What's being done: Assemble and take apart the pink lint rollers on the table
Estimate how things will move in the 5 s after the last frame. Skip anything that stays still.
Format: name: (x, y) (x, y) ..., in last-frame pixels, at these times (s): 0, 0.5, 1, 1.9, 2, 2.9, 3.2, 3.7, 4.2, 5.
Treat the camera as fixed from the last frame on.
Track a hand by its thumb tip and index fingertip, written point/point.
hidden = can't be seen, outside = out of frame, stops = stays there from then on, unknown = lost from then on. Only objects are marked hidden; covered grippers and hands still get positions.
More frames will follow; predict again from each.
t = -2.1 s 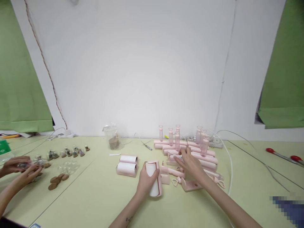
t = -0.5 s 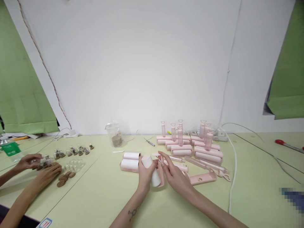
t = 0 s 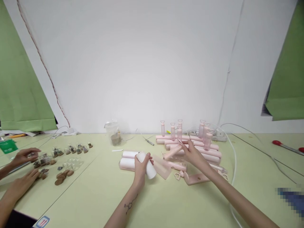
small clear-handled screwdriver: (190, 141) (179, 149) (165, 165) (168, 148) (170, 144) (168, 155) (168, 154) (169, 154) (169, 153) hidden
white lint roll: (147, 166) (152, 165) (148, 163) (148, 159) (150, 158) (160, 166) (160, 165) (162, 166) (161, 167) (128, 168)
pink roller housing: (174, 152) (187, 166) stops
translucent pink roller cover: (162, 168) (162, 168) (162, 168) (162, 168) (162, 168) hidden hidden hidden (160, 174) (130, 174)
left hand: (149, 152)/(146, 154) (157, 167)/(153, 163) (152, 164)/(149, 160) (153, 160)/(147, 153) (156, 163)/(150, 153) (166, 172)/(162, 157) (166, 171)/(163, 157) (163, 170)/(163, 156) (167, 176)/(163, 161) (125, 177)/(131, 163)
right hand: (183, 144)/(182, 143) (181, 151)/(177, 148) (166, 165)/(160, 165) (169, 148)/(169, 152) (171, 146)/(170, 148) (167, 157)/(167, 157) (166, 163)/(165, 167) (167, 165)/(164, 169) (182, 143)/(176, 148) (204, 138)/(212, 135)

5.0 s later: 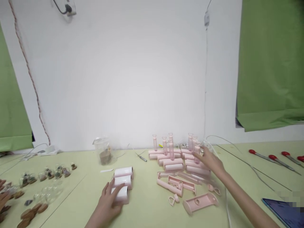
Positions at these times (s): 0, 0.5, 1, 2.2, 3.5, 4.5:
white lint roll: (120, 193) (121, 181) stops
translucent pink roller cover: (121, 200) (123, 187) (121, 185) stops
white lint roll: hidden hidden (152, 225) outside (149, 208) (155, 180)
pink roller housing: (198, 170) (198, 161) (154, 222) outside (150, 200) (157, 172)
translucent pink roller cover: (198, 175) (202, 165) outside outside (150, 213) (153, 198)
translucent pink roller handle: (197, 155) (197, 146) (155, 191) hidden (144, 185) (172, 164)
pink heart-loop handle cap: (199, 147) (198, 136) (158, 178) (164, 206) hidden hidden
left hand: (115, 205)/(123, 186) (138, 179)/(130, 160) (168, 204)/(162, 178) (161, 221)/(157, 219) (148, 194)/(142, 170) (147, 198)/(141, 176)
right hand: (194, 152)/(201, 147) (195, 142)/(196, 146) (158, 193)/(158, 174) (159, 210)/(169, 209) (187, 171)/(183, 165) (170, 163)/(170, 164)

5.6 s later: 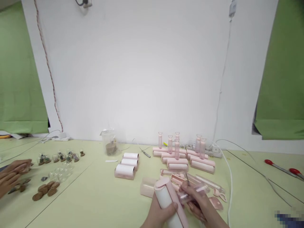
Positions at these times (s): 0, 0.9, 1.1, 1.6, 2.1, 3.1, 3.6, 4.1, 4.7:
small clear-handled screwdriver: (188, 181) (202, 166) (198, 170) (179, 191) (180, 192) (172, 193) (182, 181) (179, 212) (175, 188)
white lint roll: (166, 203) (156, 191) (157, 192) (157, 188) (160, 189) (156, 187) (152, 184) (149, 181) (156, 182)
pink roller housing: (176, 201) (165, 191) (166, 192) (164, 192) (166, 194) (166, 201) (186, 209) outside (182, 207)
translucent pink roller handle: (194, 193) (209, 177) (210, 178) stops
left hand: (176, 204)/(171, 191) (163, 183)/(160, 177) (165, 184)/(161, 175) (165, 182)/(161, 176) (168, 189)/(165, 182) (167, 184)/(156, 179) unknown
right hand: (181, 184)/(185, 197) (202, 173)/(201, 169) (201, 176)/(198, 172) (178, 193)/(175, 189) (179, 195)/(173, 185) (176, 202)/(165, 187) (177, 188)/(175, 185) (177, 220)/(178, 213) (179, 193)/(175, 195)

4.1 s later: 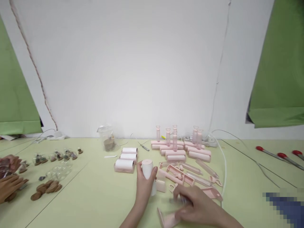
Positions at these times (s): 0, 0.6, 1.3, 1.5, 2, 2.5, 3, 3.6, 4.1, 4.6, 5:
small clear-handled screwdriver: (179, 201) (174, 180) (176, 183) (173, 187) (175, 186) (179, 179) (176, 156) (147, 155) (160, 149) (205, 194) (207, 194)
white lint roll: (149, 174) (156, 175) (153, 175) (152, 178) (154, 179) (151, 178) (148, 162) (147, 168) (144, 166) (152, 177) (153, 176)
pink roller housing: (171, 218) (182, 196) stops
left hand: (156, 167)/(148, 164) (160, 177)/(156, 167) (156, 178)/(154, 168) (155, 182)/(152, 174) (156, 184)/(154, 178) (154, 181)/(151, 172) (152, 166)/(149, 156) (153, 172)/(150, 161) (148, 170)/(147, 158) (165, 186)/(158, 168) (166, 190)/(162, 169)
right hand: (177, 208)/(178, 202) (178, 183)/(175, 185) (176, 185)/(176, 194) (175, 185)/(178, 197) (175, 185)/(176, 197) (180, 178)/(180, 185) (172, 155)/(174, 157) (147, 159)/(148, 161) (159, 144)/(162, 146) (208, 171)/(209, 177) (209, 172)/(212, 180)

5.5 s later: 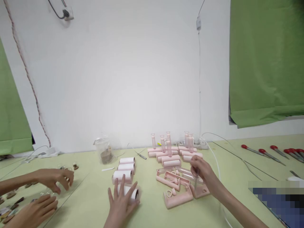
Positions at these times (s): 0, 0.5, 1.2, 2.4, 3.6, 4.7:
small clear-handled screwdriver: (196, 177) (174, 148) hidden (169, 182) (184, 187) (170, 180)
white lint roll: (128, 193) (120, 185) stops
translucent pink roller cover: (131, 201) (121, 191) stops
white lint roll: hidden hidden (148, 213) (149, 220) hidden (165, 197)
pink roller housing: (171, 159) (171, 156) (149, 207) (151, 221) hidden (165, 190)
translucent pink roller cover: hidden (171, 162) (150, 217) (148, 221) hidden (161, 203)
translucent pink roller handle: (169, 149) (172, 146) (145, 178) (160, 193) hidden (163, 178)
pink heart-loop handle cap: hidden (172, 139) (144, 162) (167, 181) hidden hidden
left hand: (134, 198)/(135, 184) (135, 184)/(126, 165) (148, 165)/(147, 163) (170, 190)/(170, 192) unknown
right hand: (188, 159)/(193, 167) (170, 148)/(170, 148) (175, 199)/(166, 194) (181, 181)/(173, 172) (168, 180)/(181, 192) (164, 180)/(165, 175)

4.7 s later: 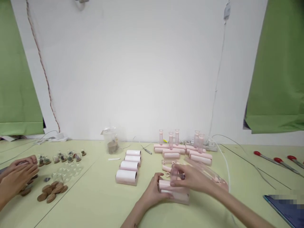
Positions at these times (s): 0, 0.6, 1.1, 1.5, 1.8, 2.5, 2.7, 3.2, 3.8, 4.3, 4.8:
small clear-handled screwdriver: (181, 176) (189, 177) (199, 158) (185, 159) (177, 174) (178, 178) (178, 178) (177, 178) (191, 185) (192, 183) (202, 154)
white lint roll: (174, 193) (164, 186) (163, 184) (159, 182) (158, 175) (163, 180) (164, 179) (162, 176) (176, 197) (180, 201) (157, 178)
pink roller housing: (173, 186) (171, 185) (171, 183) (166, 181) (163, 179) (169, 180) (170, 179) (170, 182) (186, 205) (191, 209) (187, 167)
translucent pink roller cover: (175, 198) (175, 179) stops
translucent pink roller handle: (175, 174) (186, 177) (199, 159) (196, 163) (198, 165) (198, 165) (198, 165) (198, 165) hidden hidden hidden
left hand: (172, 198)/(164, 176) (170, 178)/(175, 183) (169, 177)/(168, 177) (166, 174)/(160, 170) (163, 175)/(161, 171) (170, 181)/(165, 179) (170, 179)/(164, 178) (169, 174)/(161, 173) (189, 205)/(181, 191) (193, 204)/(181, 193) (167, 173)/(157, 173)
right hand: (175, 176)/(176, 171) (179, 176)/(179, 176) (192, 161)/(194, 162) (184, 161)/(185, 164) (182, 180)/(177, 176) (183, 183)/(178, 173) (183, 184)/(178, 176) (181, 184)/(177, 178) (181, 183)/(188, 189) (183, 182)/(192, 190) (197, 156)/(196, 163)

